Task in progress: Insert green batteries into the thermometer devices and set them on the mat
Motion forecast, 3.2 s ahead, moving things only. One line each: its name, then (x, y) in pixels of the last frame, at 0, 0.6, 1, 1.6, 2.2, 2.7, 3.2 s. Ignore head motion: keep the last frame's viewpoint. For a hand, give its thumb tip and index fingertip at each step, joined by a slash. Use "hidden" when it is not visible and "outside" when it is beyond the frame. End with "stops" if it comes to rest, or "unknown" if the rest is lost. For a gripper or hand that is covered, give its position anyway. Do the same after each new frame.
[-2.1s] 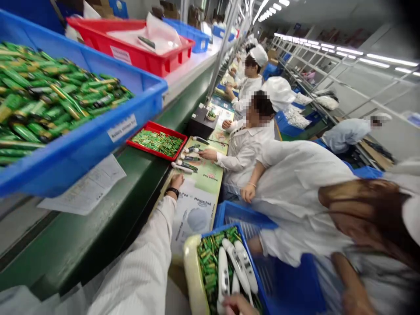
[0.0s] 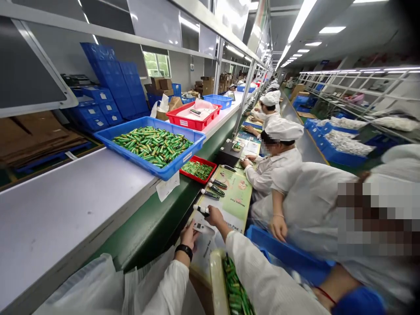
white and dark teal thermometer: (203, 229) (207, 209) stops
white and dark teal thermometer: (203, 210) (208, 199) (210, 198) (212, 204) stops
left hand: (196, 219)/(195, 223) (198, 210)/(200, 211) (202, 236)/(202, 236) outside outside outside outside
right hand: (208, 219)/(208, 213) (209, 200)/(208, 192) (218, 204)/(217, 203) outside outside outside outside

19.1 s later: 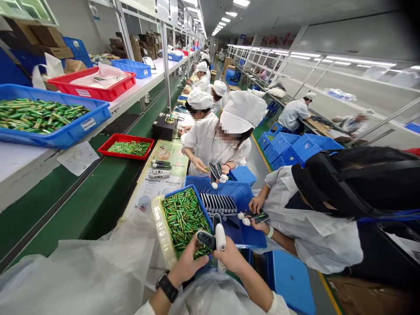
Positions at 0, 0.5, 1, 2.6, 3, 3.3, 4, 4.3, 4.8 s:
bunch of three dark teal thermometers: (213, 238) (202, 266) (200, 265) (184, 245) (213, 268) (225, 260) (215, 255) (205, 265) (198, 277)
green battery: hidden hidden hidden hidden hidden hidden (175, 242) (178, 263) (172, 267)
left hand: (205, 254)/(204, 234) (198, 251)/(200, 246) (195, 254)/(197, 248) (190, 269)/(186, 248) unknown
right hand: (214, 253)/(213, 245) (213, 285)/(207, 255) (208, 247)/(202, 251) (198, 221)/(194, 221) (225, 242)/(223, 237) (236, 237)/(235, 233) (223, 227)/(222, 228) (205, 228)/(208, 235) (195, 237)/(200, 242)

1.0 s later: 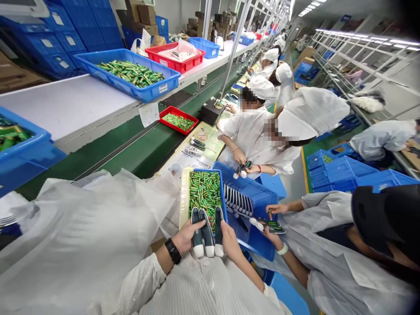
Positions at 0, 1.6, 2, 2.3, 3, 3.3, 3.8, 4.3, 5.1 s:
bunch of three dark teal thermometers: (207, 232) (200, 210) (220, 239) (231, 240) (224, 232) (213, 233) (205, 237) (204, 238) (219, 235)
green battery: hidden hidden hidden hidden (194, 204) (195, 217) (189, 218) (191, 218) (211, 217)
left hand: (207, 221)/(209, 219) (200, 229)/(200, 214) unknown
right hand: (220, 222)/(212, 223) (218, 199)/(213, 198) (237, 226)/(236, 222) (249, 228)/(249, 226) (239, 213)/(238, 215) (224, 205)/(223, 212) (213, 208)/(215, 214) (216, 209)/(217, 217) (233, 213)/(234, 219)

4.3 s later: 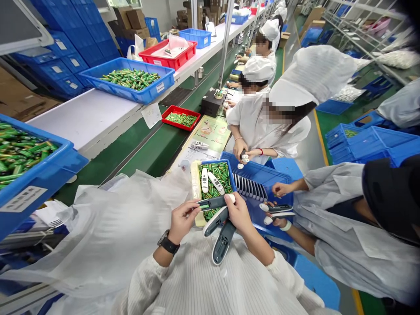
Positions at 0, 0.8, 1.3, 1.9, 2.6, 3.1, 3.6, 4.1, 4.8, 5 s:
bunch of three dark teal thermometers: (218, 222) (232, 219) (239, 220) (230, 218) (227, 219) (230, 221) (231, 220) (239, 217) (241, 210) (238, 210)
green battery: (203, 205) (223, 203) (229, 205) hidden hidden hidden hidden hidden hidden hidden
green battery: hidden hidden hidden (212, 202) (212, 204) (216, 205) (218, 204) (229, 203) hidden hidden
green battery: hidden hidden hidden hidden hidden hidden hidden hidden (213, 208) (223, 213)
left hand: (198, 210)/(200, 207) (209, 206)/(211, 200) (213, 203)/(212, 206) (214, 200)/(217, 198) (219, 205)/(220, 201) (223, 208)/(224, 201) (228, 205)/(230, 207) (218, 214)/(218, 213) (219, 208)/(220, 206) (229, 213)/(230, 211)
right hand: (226, 195)/(228, 202) (244, 197)/(246, 203) (251, 199)/(253, 206) (239, 196)/(241, 202) (233, 198)/(236, 204) (238, 198)/(240, 205) (239, 197)/(241, 203) (250, 197)/(252, 202) (254, 194)/(255, 198) (249, 192)/(251, 197)

